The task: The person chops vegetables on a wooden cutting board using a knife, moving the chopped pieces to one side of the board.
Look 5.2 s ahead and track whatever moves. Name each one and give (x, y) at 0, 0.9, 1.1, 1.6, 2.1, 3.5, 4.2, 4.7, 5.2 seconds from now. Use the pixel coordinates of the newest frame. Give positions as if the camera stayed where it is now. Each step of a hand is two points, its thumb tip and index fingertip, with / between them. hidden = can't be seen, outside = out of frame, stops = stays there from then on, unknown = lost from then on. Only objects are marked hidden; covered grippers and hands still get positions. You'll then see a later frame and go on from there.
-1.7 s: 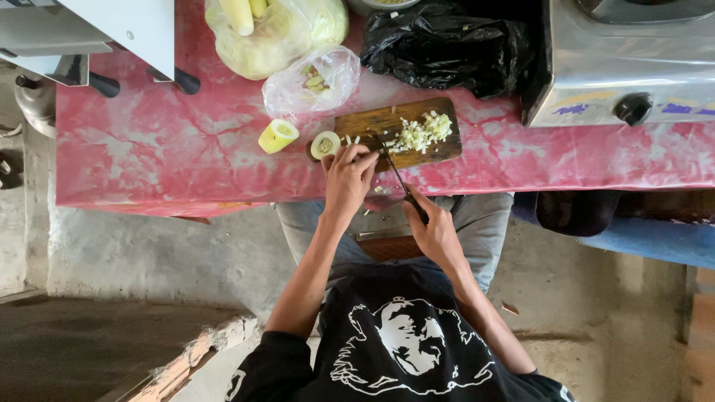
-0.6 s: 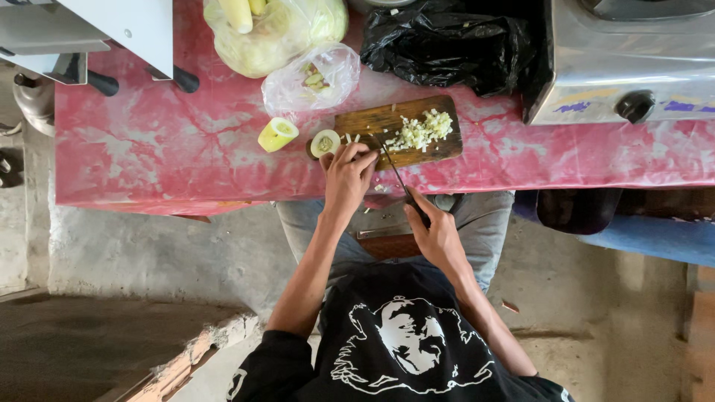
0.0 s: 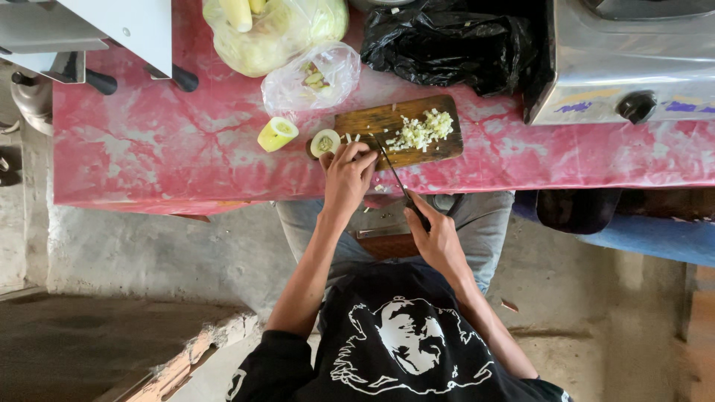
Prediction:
black-handled kitchen knife: (402, 185) (401, 189) (405, 181) (408, 184) (402, 178) (397, 172) stops
bunch of pale vegetable strips: (351, 138) (352, 140) (345, 139) hidden hidden hidden (380, 151) stops
left hand: (373, 161)/(375, 156) (359, 149)/(353, 136) (358, 148)/(359, 144) (380, 160)/(378, 153) (380, 159)/(380, 154) (377, 163)/(378, 158) (375, 157)/(377, 153) stops
right hand: (407, 211)/(413, 189) (406, 212)/(412, 191) (412, 208)/(417, 189) (412, 211)/(419, 190) (405, 203)/(410, 182) (401, 198)/(405, 178) stops

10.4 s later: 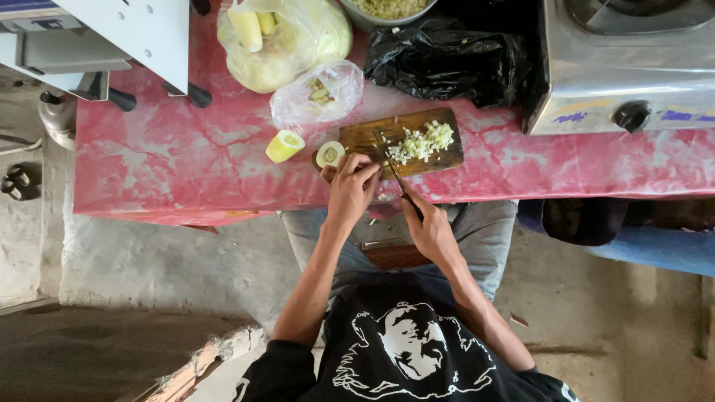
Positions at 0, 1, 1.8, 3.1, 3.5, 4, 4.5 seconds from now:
black-handled kitchen knife: (399, 179) (397, 182) (393, 177) (415, 183) (423, 177) stops
left hand: (376, 176)/(377, 169) (375, 173)/(378, 167) (377, 173)/(379, 166) (381, 202)/(384, 196) (388, 203)/(392, 196) (395, 204)/(407, 197) (401, 205)/(408, 196)
right hand: (403, 203)/(405, 181) (404, 207)/(406, 186) (398, 198)/(400, 179) (420, 207)/(420, 187) (430, 207)/(429, 186) stops

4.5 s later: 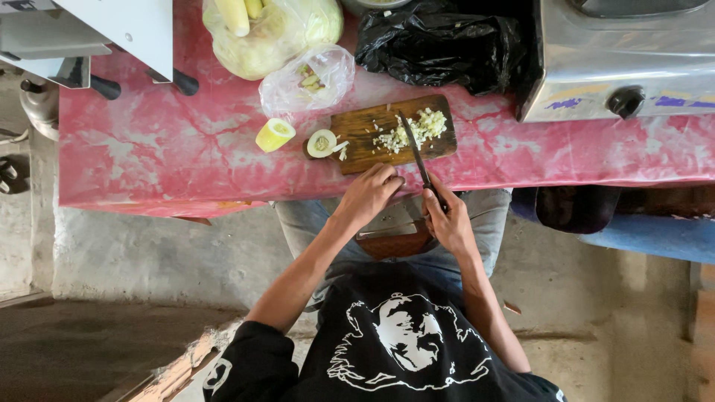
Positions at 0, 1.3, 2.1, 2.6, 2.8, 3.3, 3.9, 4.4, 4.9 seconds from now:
black-handled kitchen knife: (420, 164) (416, 163) (430, 171) (436, 170) (436, 170) (410, 177) (397, 170) (387, 170) (383, 178)
left hand: (392, 192)/(400, 183) (375, 150)/(374, 146) (388, 95)/(385, 90) (386, 93)/(386, 95) (400, 127)/(403, 122) (344, 145)/(339, 138) (340, 163)/(339, 159) (358, 154)/(358, 150) (357, 155)/(359, 149)
right hand: (426, 193)/(425, 173) (422, 193)/(421, 171) (434, 201)/(434, 179) (440, 202)/(441, 179) (439, 199)/(439, 178) (415, 202)/(416, 180) (404, 195)/(404, 178) (392, 196)/(393, 176) (390, 206)/(393, 186)

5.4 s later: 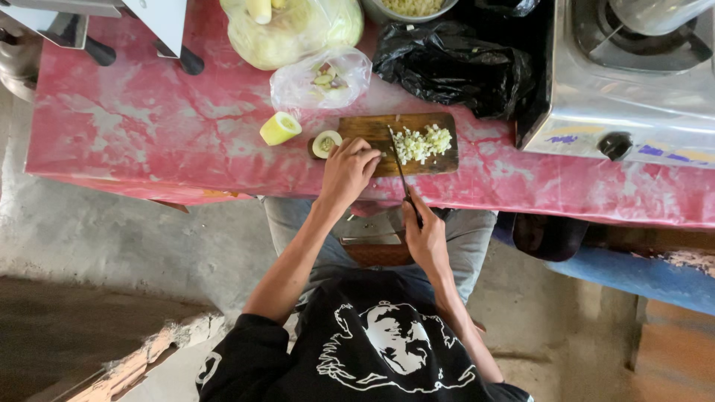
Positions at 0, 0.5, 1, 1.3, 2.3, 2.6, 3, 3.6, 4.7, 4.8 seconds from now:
black-handled kitchen knife: (402, 179) (398, 183) (395, 177) (392, 179) (390, 178) (399, 179) (402, 178) (412, 184) (433, 197) (432, 196)
left hand: (376, 159)/(377, 155) (375, 161)/(377, 155) (373, 161)/(375, 155) (375, 162)/(375, 157) (374, 161)/(374, 157) (376, 165)/(378, 159) (384, 167)/(384, 154) (412, 185)/(411, 156) (390, 180)/(387, 166) (390, 178)/(385, 171)
right hand: (406, 205)/(411, 185) (401, 206)/(404, 187) (398, 202)/(400, 183) (396, 204)/(397, 185) (397, 207)/(396, 190) (398, 198)/(403, 179) (404, 204)/(411, 184) (412, 216)/(424, 192) (439, 229)/(447, 209) (435, 225)/(443, 206)

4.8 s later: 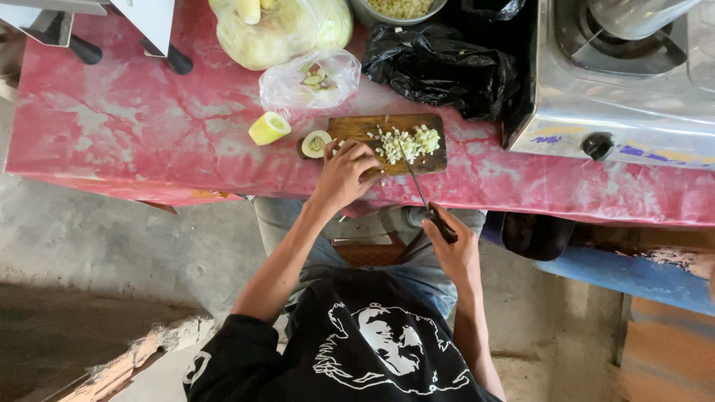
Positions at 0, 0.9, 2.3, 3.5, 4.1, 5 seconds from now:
black-handled kitchen knife: (420, 193) (412, 191) (402, 196) (387, 185) (388, 189) (383, 182)
left hand: (379, 178)/(374, 171) (386, 173)/(377, 165) (342, 173)/(338, 158) (360, 162)/(361, 158) stops
right hand: (424, 222)/(431, 203) (416, 219)/(422, 201) (408, 221)/(412, 202) (394, 212)/(395, 193) (395, 214)/(398, 196) (391, 206)/(390, 190)

